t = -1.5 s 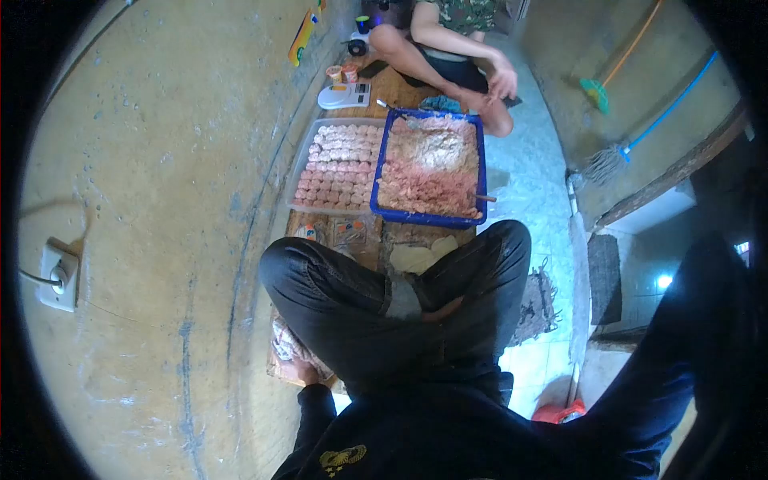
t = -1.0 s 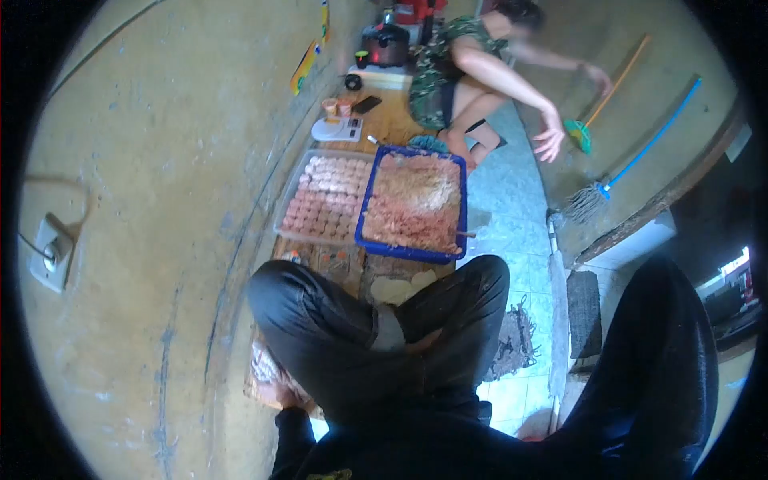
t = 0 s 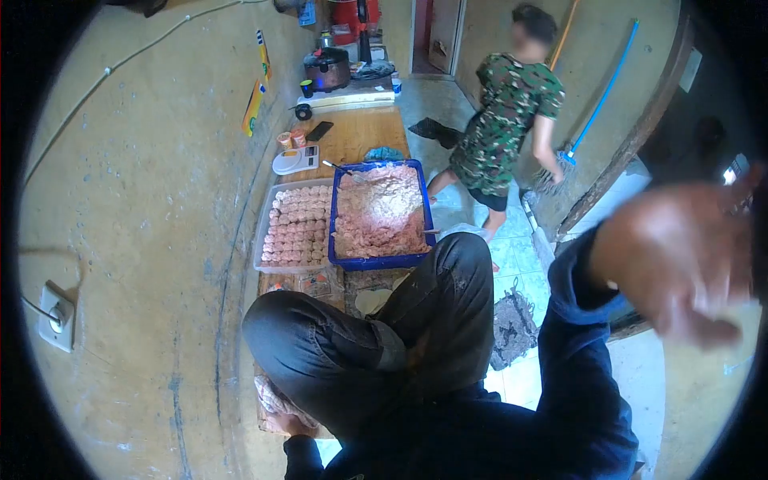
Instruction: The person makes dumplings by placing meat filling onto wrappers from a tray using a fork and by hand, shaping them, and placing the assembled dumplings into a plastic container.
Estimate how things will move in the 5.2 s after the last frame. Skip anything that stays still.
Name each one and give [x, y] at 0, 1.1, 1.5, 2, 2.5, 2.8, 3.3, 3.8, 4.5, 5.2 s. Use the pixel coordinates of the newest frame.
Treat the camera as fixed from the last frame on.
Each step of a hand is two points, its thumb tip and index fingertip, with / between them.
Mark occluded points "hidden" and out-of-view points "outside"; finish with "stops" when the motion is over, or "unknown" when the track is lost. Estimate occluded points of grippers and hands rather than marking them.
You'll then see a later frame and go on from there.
metal fork: [430, 232] [430, 232] [430, 232] [430, 232] [430, 232] [430, 232] [430, 232] [430, 232] [430, 232] [416, 212]
left hand: [274, 406]/[261, 404] [282, 400]/[270, 392] [277, 389]/[268, 379] [278, 379]/[265, 372] [282, 379]/[268, 373] [279, 386]/[265, 379] [275, 390]/[263, 383] [275, 397]/[263, 392] [354, 308]/[355, 291] [367, 299]/[368, 294]

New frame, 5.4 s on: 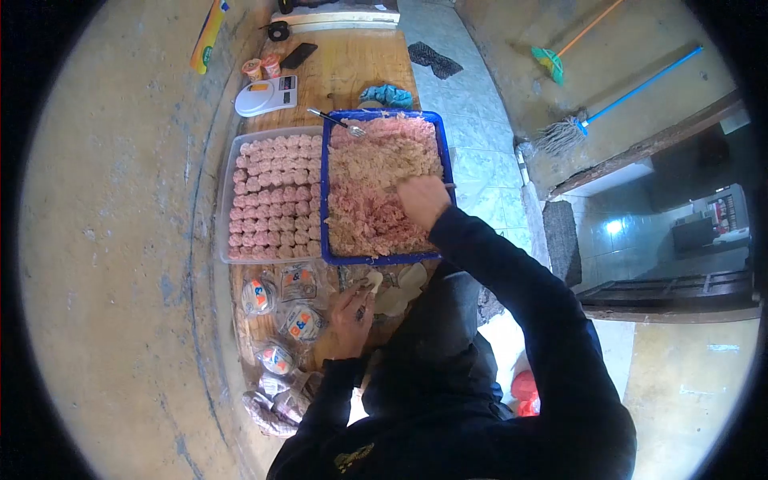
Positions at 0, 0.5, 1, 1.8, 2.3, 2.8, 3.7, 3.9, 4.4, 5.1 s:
metal fork: [418, 192] [398, 202] [427, 186] [430, 152] [434, 109] [428, 148] hidden hidden [414, 236] [385, 249]
round dumpling wrapper: [373, 281] [370, 286] [361, 302] [364, 303] [363, 301] [367, 288] [363, 295] [358, 295] [369, 253] [357, 246]
left hand: [370, 296]/[369, 288] [355, 292]/[356, 289] [353, 294]/[351, 297] [355, 293]/[349, 293] [349, 308]/[345, 302] [365, 302]/[360, 308] [353, 293]/[351, 277] [348, 293]/[351, 282] [357, 250]/[367, 242] [336, 244]/[355, 232]
right hand: [404, 194]/[410, 197] [401, 204]/[404, 202] [422, 185]/[425, 194] [418, 150]/[420, 154] [435, 105]/[440, 99] [428, 153]/[435, 155] [395, 205]/[401, 199] [393, 223]/[398, 216] [420, 252]/[411, 236] [390, 251]/[386, 248]

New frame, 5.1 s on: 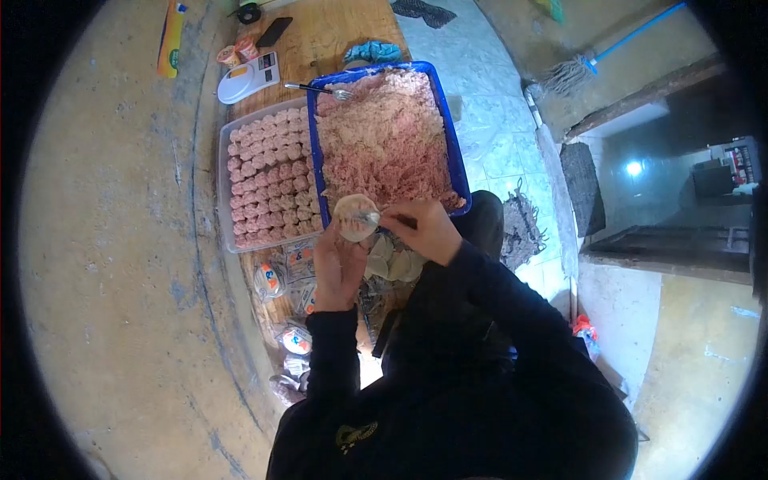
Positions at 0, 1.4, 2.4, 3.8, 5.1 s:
metal fork: [384, 217] [391, 213] [430, 158] [448, 236] [458, 225]
round dumpling wrapper: [355, 217] [358, 206] [359, 213] [410, 227] [416, 235]
left hand: [331, 219]/[350, 203] [343, 203]/[356, 187] [343, 211]/[355, 201] [398, 249]/[408, 226] [454, 248]/[447, 214]
right hand: [389, 219]/[385, 216] [394, 217]/[399, 212] [424, 158]/[434, 159] [446, 237]/[453, 238] [464, 233]/[456, 241]

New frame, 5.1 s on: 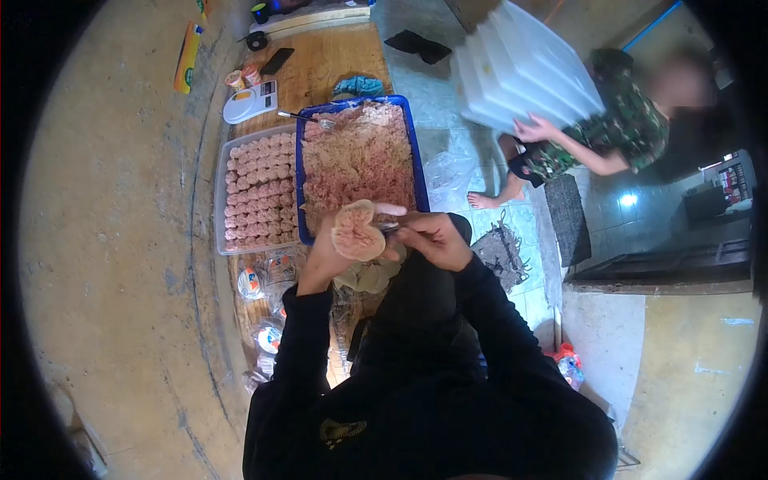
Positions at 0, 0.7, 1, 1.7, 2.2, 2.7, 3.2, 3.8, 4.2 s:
metal fork: [396, 227] [394, 223] [390, 239] [383, 241] [385, 249] [411, 225] [387, 234] [392, 238] [387, 241]
round dumpling wrapper: [358, 232] [353, 227] [353, 238] [352, 229] [350, 234] [345, 217] [347, 230] [357, 225] [355, 227]
left hand: [389, 244]/[385, 216] [373, 234]/[375, 208] [392, 247]/[382, 226] [381, 239]/[357, 210] [386, 257]/[380, 218] [373, 225]/[368, 217] [370, 231]/[372, 204] [376, 241]/[378, 205] [374, 231]/[368, 222]
right hand: [400, 233]/[395, 241] [402, 235]/[403, 234] [390, 253]/[388, 252] [390, 257]/[388, 252] [391, 262]/[389, 258] [431, 240]/[419, 219] [410, 247]/[393, 229] [412, 253]/[400, 234] [403, 251]/[389, 233]

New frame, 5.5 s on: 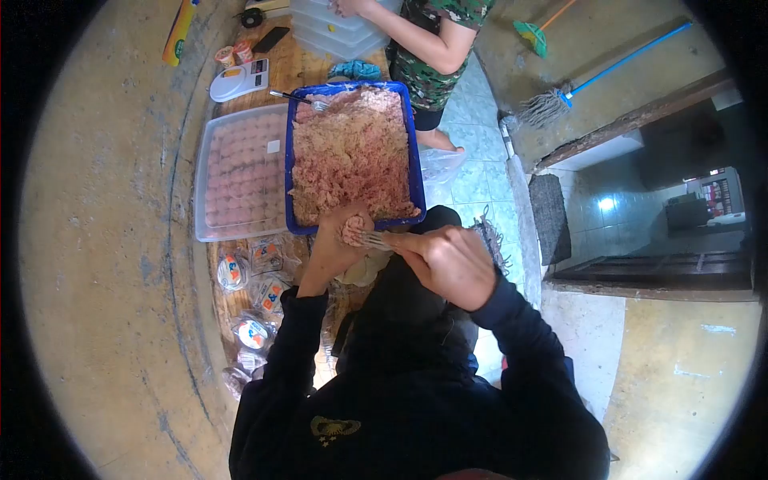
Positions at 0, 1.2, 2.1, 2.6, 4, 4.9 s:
metal fork: [386, 242] [388, 186] [389, 255] [387, 270] [383, 265] [411, 288]
round dumpling wrapper: [355, 230] [326, 246] [353, 257] [358, 272] [325, 266] [238, 267]
left hand: [375, 236]/[363, 228] [331, 246]/[322, 231] [384, 269]/[370, 257] [390, 282]/[381, 266] [349, 278]/[346, 250] [241, 282]/[238, 248]
right hand: [407, 251]/[397, 239] [393, 185]/[396, 186] [417, 265]/[391, 249] [411, 277]/[394, 260] [409, 283]/[395, 266] [422, 295]/[416, 281]

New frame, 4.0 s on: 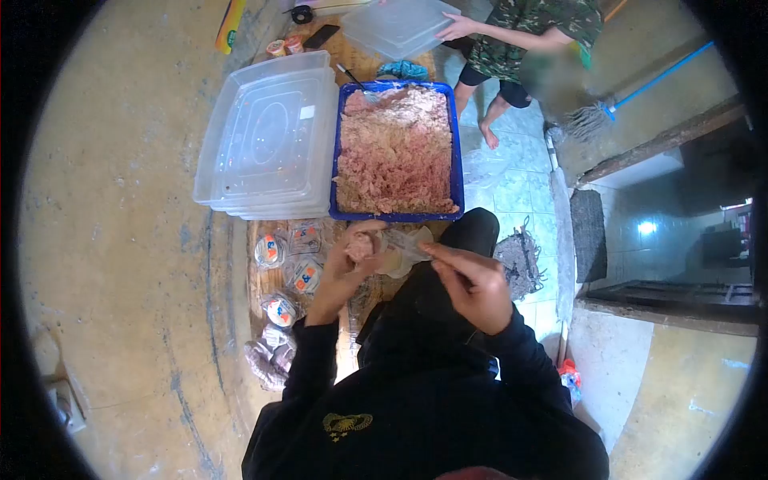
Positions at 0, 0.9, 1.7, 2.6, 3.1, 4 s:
metal fork: [415, 248] [441, 278] [453, 291] [431, 298] [456, 238] [430, 196]
round dumpling wrapper: [360, 246] [276, 236] [299, 184] stops
round dumpling wrapper: hidden [369, 261] [369, 261] [369, 261] [367, 256] [349, 238]
left hand: [382, 260]/[382, 233] [277, 250]/[279, 217] [287, 196]/[301, 179] [363, 296]/[376, 267] [367, 271]/[373, 255] [342, 227]/[349, 227]
right hand: [439, 269]/[426, 249] [451, 287]/[447, 273] [461, 300]/[458, 284] [437, 308]/[438, 291] [463, 249]/[465, 248] [431, 192]/[440, 195]

